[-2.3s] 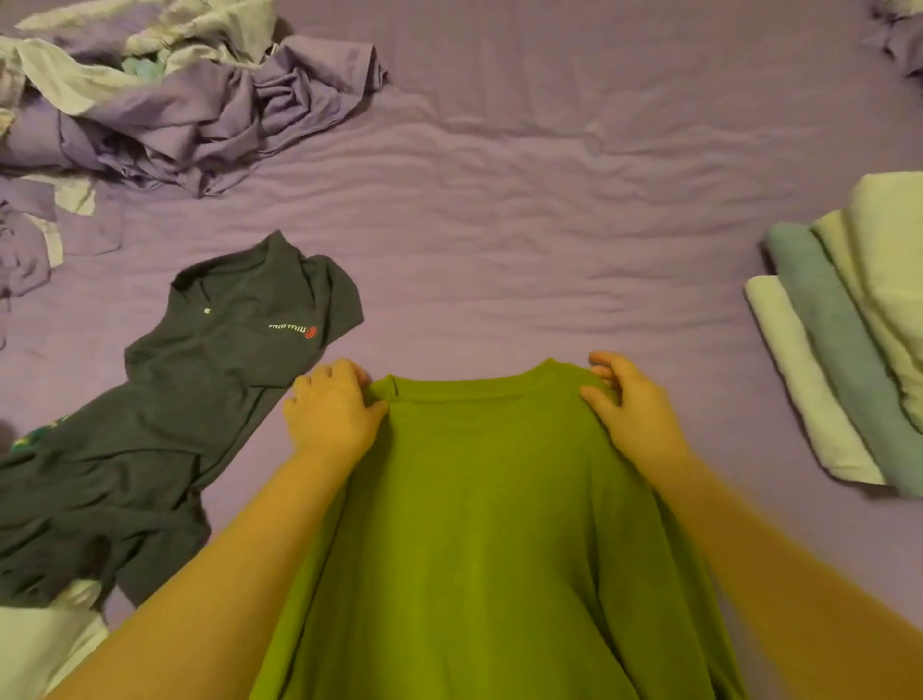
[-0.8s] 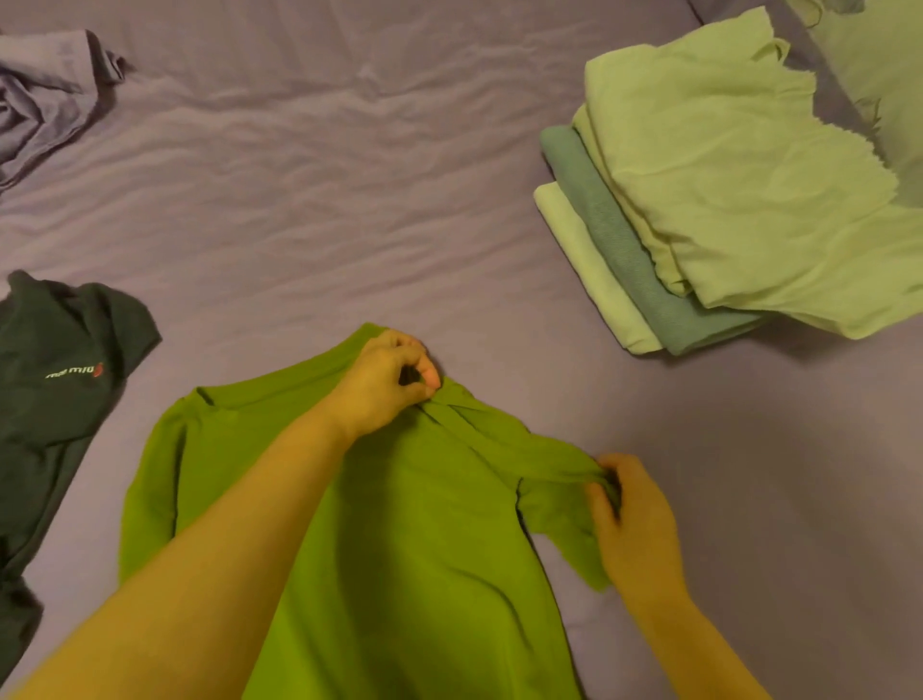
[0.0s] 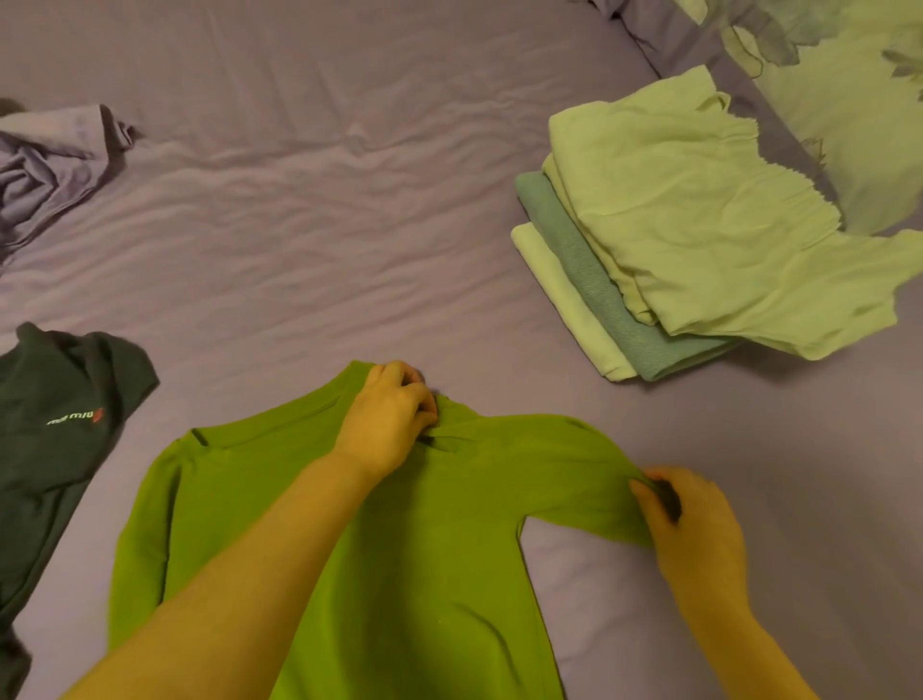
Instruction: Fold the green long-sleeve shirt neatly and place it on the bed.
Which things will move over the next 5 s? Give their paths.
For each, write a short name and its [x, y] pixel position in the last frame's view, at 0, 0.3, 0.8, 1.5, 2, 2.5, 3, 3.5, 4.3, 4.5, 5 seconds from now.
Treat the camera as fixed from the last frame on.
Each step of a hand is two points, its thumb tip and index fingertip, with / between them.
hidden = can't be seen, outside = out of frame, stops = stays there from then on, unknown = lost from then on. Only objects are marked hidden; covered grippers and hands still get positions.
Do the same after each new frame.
green shirt: [375, 606] [374, 599] [380, 602] [380, 572] [385, 571] [374, 567] [365, 563] [356, 571] [351, 603] [368, 614] [340, 625]
left hand: [428, 413]/[428, 410] [419, 423]/[427, 403] [429, 374]/[429, 377] [467, 338]/[454, 330] [495, 382]/[489, 368] [544, 361]/[535, 357] [561, 444]/[547, 435] [580, 486]/[550, 398] [493, 521]/[469, 476] [403, 590]/[390, 549] [155, 641]/[94, 618]
right hand: [637, 485]/[643, 477] [630, 502]/[631, 476] [652, 464]/[667, 474] [620, 450]/[628, 448] [637, 435]/[633, 429] [658, 431]/[666, 409] [641, 425]/[656, 449] [636, 438]/[671, 434] [556, 478]/[567, 439] [454, 496]/[479, 461] [233, 601]/[199, 548]

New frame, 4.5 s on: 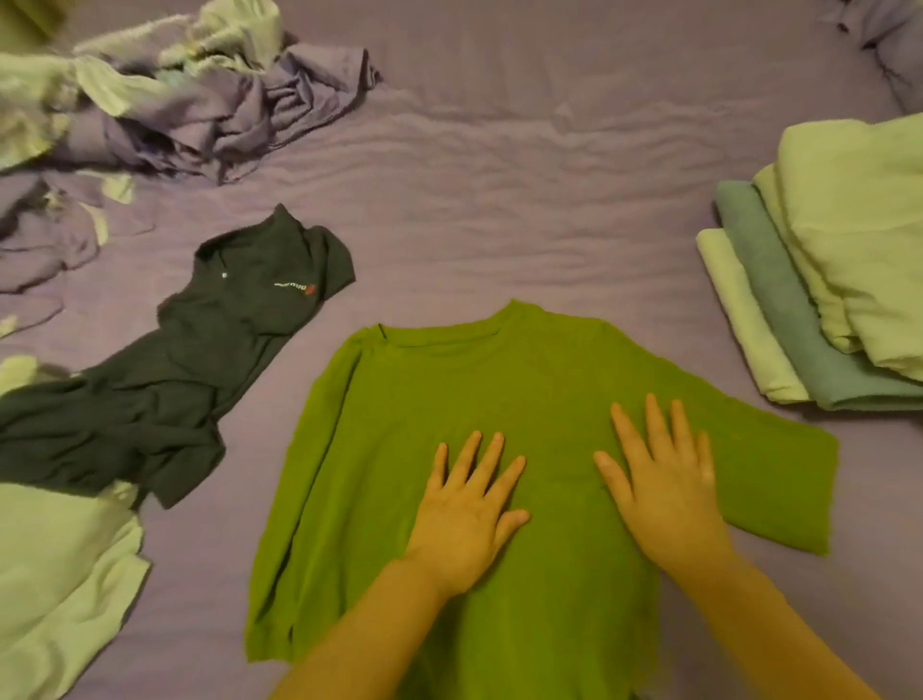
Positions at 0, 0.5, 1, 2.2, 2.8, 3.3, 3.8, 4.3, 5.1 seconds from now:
green shirt: [483, 520] [461, 518] [423, 516] [383, 512] [377, 524] [313, 563] [398, 528] [360, 509] [398, 495]
left hand: [520, 511]/[507, 479] [319, 471]/[278, 437] [266, 440]/[254, 453] [172, 527]/[148, 485] [182, 514]/[146, 494] [56, 459]/[96, 456] [91, 494]/[90, 457] [58, 462]/[25, 418] [160, 515]/[143, 482]
right hand: [597, 445]/[614, 431] [376, 467]/[361, 416] [311, 365]/[311, 360] [291, 439]/[282, 445] [200, 495]/[184, 496] [115, 491]/[77, 470] [272, 389]/[263, 372] [244, 361]/[256, 357] [249, 451]/[281, 400]

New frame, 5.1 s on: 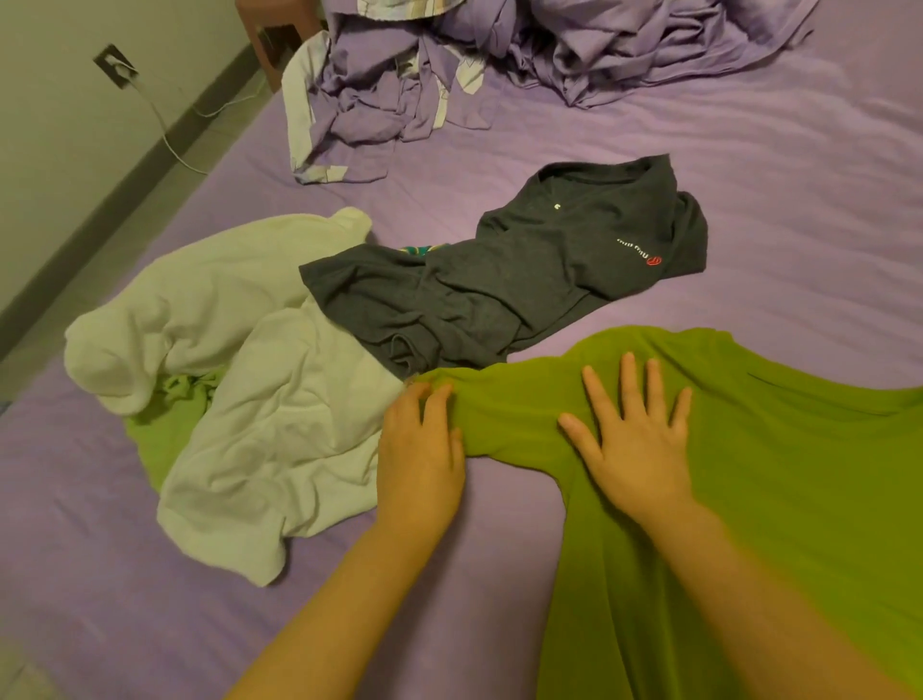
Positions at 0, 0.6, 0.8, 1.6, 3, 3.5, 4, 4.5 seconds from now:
green shirt: [750, 563] [746, 578] [745, 587] [803, 649] [804, 666] outside outside outside
left hand: [448, 429]/[442, 389] [464, 404]/[431, 425] [466, 374]/[449, 385] [557, 583]/[567, 612] [600, 588]/[568, 572] outside outside outside
right hand: [563, 414]/[584, 369] [520, 434]/[539, 387] [515, 442]/[531, 395] [623, 604]/[622, 572] [661, 681]/[644, 646] outside outside outside

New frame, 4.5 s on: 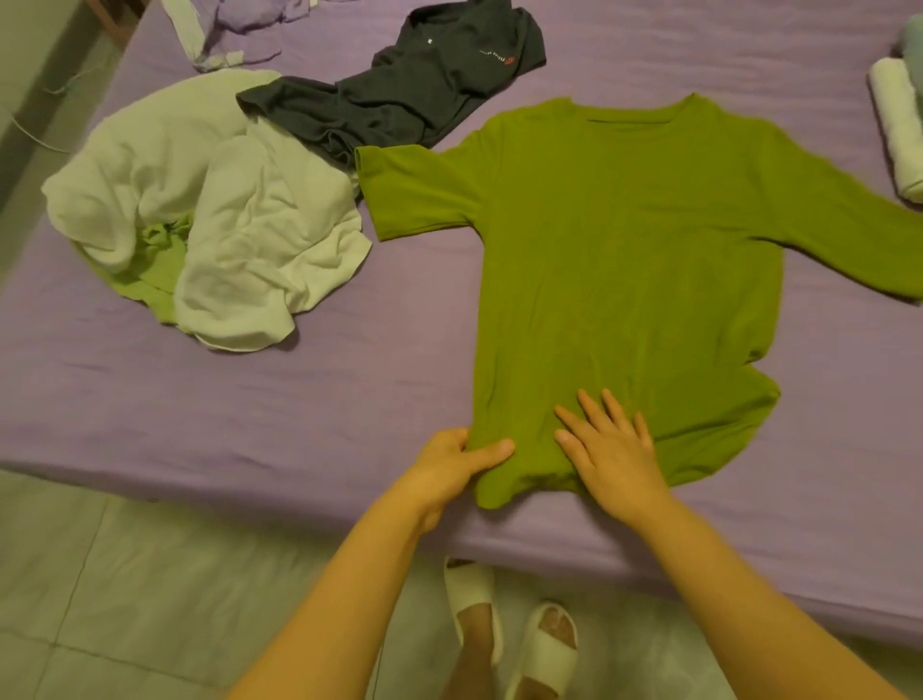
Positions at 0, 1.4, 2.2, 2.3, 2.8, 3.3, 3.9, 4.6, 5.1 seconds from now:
green shirt: [627, 289] [636, 292] [643, 300] [657, 301] [656, 314] [647, 319] [623, 304] [617, 286] [604, 275]
left hand: [510, 446]/[515, 441] [719, 386]/[717, 368] [712, 456]/[711, 411] [723, 484]/[697, 444] [707, 563]/[685, 497] [637, 541]/[636, 531] [627, 396]/[621, 332] [672, 323]/[670, 264] [737, 289]/[735, 239]
right hand: [564, 434]/[557, 400] [779, 410]/[798, 407] [788, 501]/[817, 474] [790, 503]/[822, 466] [825, 542]/[840, 530] [717, 506]/[724, 459] [714, 434]/[766, 409] [729, 312]/[744, 308] [863, 244]/[887, 243]

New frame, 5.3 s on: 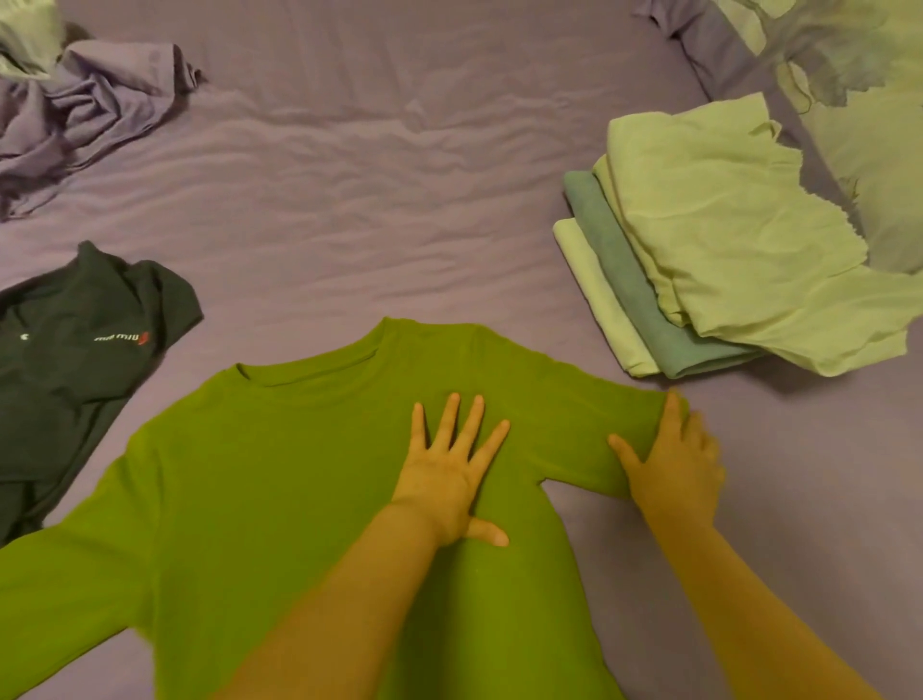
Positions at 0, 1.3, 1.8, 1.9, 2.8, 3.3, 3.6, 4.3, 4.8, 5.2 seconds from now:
green shirt: [361, 570] [360, 570] [365, 557] [345, 561] [298, 607] [304, 617] [340, 588] [383, 600] [389, 639] [387, 680]
left hand: [510, 530]/[503, 415] [398, 453]/[349, 393] [200, 566]/[208, 536] [123, 560]/[122, 530] outside [65, 490]/[140, 506] [180, 545]/[206, 498] [278, 635]/[248, 574] outside outside
right hand: [615, 438]/[680, 395] [433, 440]/[456, 412] [304, 509]/[345, 468] [265, 515]/[318, 475] [67, 609]/[146, 544] [145, 543]/[207, 482] [238, 505]/[249, 443] [303, 605]/[326, 551] outside outside

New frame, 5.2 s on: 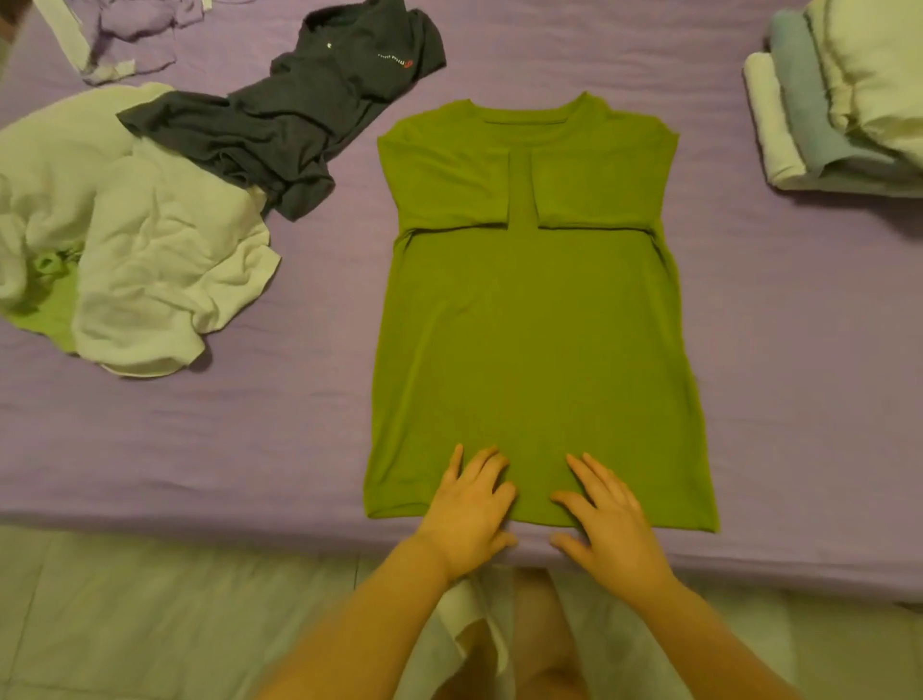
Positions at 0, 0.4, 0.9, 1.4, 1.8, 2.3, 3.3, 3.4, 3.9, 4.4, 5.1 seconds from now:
green shirt: [534, 303] [534, 303] [536, 256] [529, 211] [522, 199] [527, 181] [524, 214] [528, 208] [530, 193] [531, 187] [524, 150]
left hand: [498, 572]/[492, 516] [495, 495]/[485, 497] [518, 337]/[488, 334] [470, 162]/[465, 169] [467, 113]/[458, 126] [525, 139]/[540, 126] [557, 198]/[553, 172] [533, 209]/[532, 180] [425, 137]/[412, 136] [411, 161]/[383, 123] [385, 105]/[437, 130]
right hand: [555, 542]/[557, 507] [558, 518]/[562, 505] [578, 315]/[603, 323] [566, 151]/[587, 165] [567, 109]/[576, 122] [560, 116]/[560, 112] [600, 141]/[615, 139] [568, 147]/[577, 140] [444, 171]/[450, 151] [431, 197]/[445, 187] [410, 135]/[414, 94]

